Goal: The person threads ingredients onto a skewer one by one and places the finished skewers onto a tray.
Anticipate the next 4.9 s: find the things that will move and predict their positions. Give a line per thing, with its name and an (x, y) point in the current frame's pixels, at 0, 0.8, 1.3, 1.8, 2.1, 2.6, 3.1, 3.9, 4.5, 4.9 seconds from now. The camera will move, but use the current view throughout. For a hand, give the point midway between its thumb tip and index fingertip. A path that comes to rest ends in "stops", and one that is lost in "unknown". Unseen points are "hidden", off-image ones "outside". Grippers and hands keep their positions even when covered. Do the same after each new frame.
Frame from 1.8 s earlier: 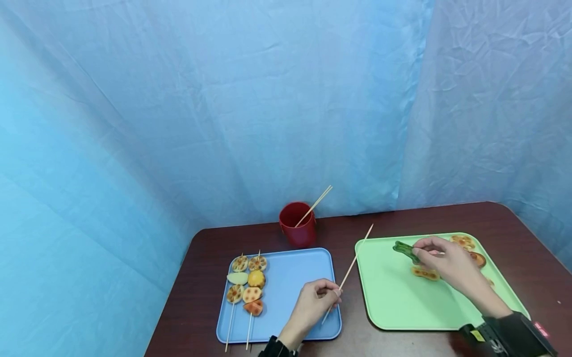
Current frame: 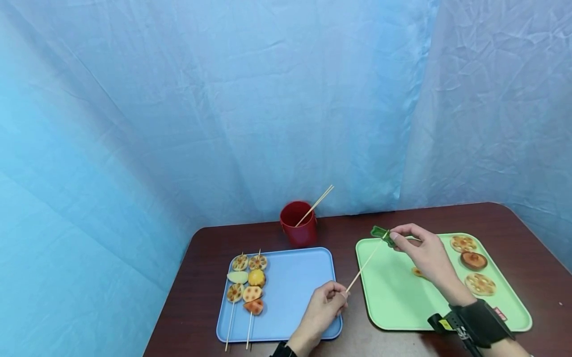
wooden skewer: (358, 275) (360, 275) (362, 273) (365, 267) (363, 269) (364, 266) (361, 263) (354, 263) stops
green pepper piece: (384, 236) (386, 238) (385, 240) (371, 255) (367, 261) (360, 269) (358, 269) (350, 272) stops
yellow pepper piece: (420, 273) (420, 273) (420, 273) (420, 273) (420, 273) (420, 273) (422, 273) (425, 273) (421, 272) (416, 260)
left hand: (350, 294) (351, 291) (353, 291) (359, 286) (361, 282) (362, 279) (358, 277) (349, 281) stops
right hand: (392, 233) (391, 230) (387, 235) (373, 248) (368, 254) (361, 265) (386, 249) (429, 274) (427, 275) (419, 262)

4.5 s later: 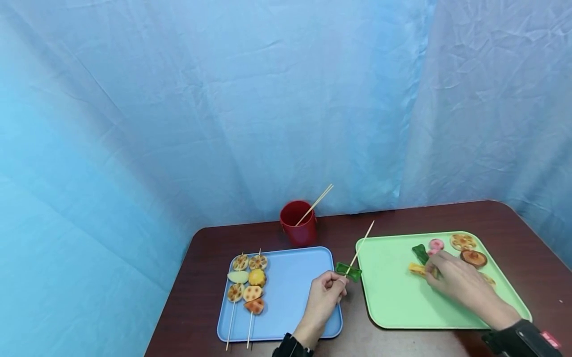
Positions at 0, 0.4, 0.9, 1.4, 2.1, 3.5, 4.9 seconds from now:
wooden skewer: (353, 263) (355, 263) (361, 272) (366, 277) (365, 275) (367, 269) (364, 268)
green pepper piece: (349, 272) (350, 273) (356, 281) (360, 285) (360, 284) (364, 277) (359, 276)
yellow pepper piece: (420, 270) (415, 258) (403, 240) (394, 234) (389, 236) (376, 254) (365, 263)
left hand: (348, 281) (350, 282) (355, 289) (359, 294) (359, 293) (363, 287) (359, 285)
right hand: (427, 273) (419, 261) (404, 241) (397, 234) (395, 236) (381, 250) (410, 241)

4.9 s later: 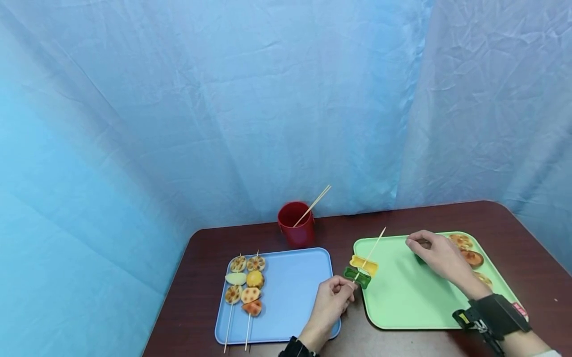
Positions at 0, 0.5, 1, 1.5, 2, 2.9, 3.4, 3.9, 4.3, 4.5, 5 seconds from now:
green pepper piece: (419, 258) (419, 258) (418, 254) (418, 253) (408, 251) (394, 242) (389, 233) (386, 236) (382, 239) (381, 240) (375, 251)
right hand: (407, 241) (416, 241) (415, 245) (415, 242) (413, 246) (403, 239) (398, 232) (394, 236) (390, 240) (390, 241) (383, 250)

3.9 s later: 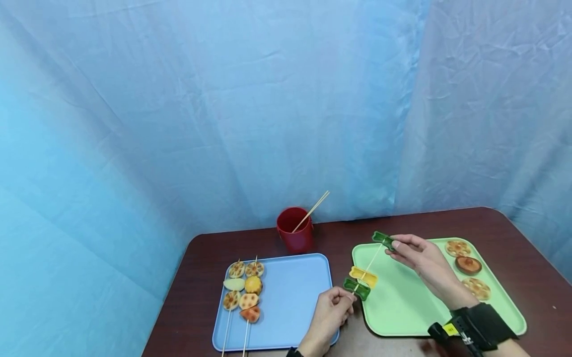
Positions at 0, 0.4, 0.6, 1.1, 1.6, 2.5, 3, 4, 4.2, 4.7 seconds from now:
wooden skewer: (362, 280) (361, 279) (362, 278) (362, 277) (361, 277) (332, 271) (307, 288) (270, 301) stops
green pepper piece: (357, 289) (357, 288) (357, 286) (358, 285) (357, 285) (329, 279) (309, 284) (271, 294) stops
yellow pepper piece: (363, 277) (363, 276) (364, 274) (364, 273) (363, 273) (335, 267) (312, 272) (272, 282) stops
green pepper piece: (384, 241) (380, 244) (379, 246) (373, 257) (369, 260) (340, 255) (316, 259) (273, 271) stops
left hand: (356, 298) (357, 297) (358, 296) (358, 294) (356, 294) (328, 288) (309, 294) (275, 305) (274, 308) (266, 293)
right hand: (392, 241) (389, 245) (388, 247) (381, 256) (380, 256) (405, 245) stops

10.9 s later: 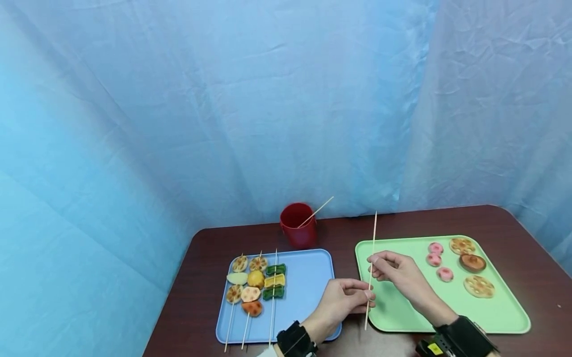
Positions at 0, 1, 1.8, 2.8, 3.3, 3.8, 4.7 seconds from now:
wooden skewer: (371, 271) (347, 265) (343, 268) (351, 268) (354, 271) (360, 276) (366, 279)
round pink food piece: (445, 274) (445, 274) (447, 273) (417, 257) (402, 250) (401, 241) (399, 239)
left hand: (373, 290) (350, 286) (345, 286) (346, 290) (346, 291) (347, 295) (350, 300)
right hand: (371, 258) (438, 257) (448, 271) (412, 254) (402, 243) (401, 235) (400, 233)

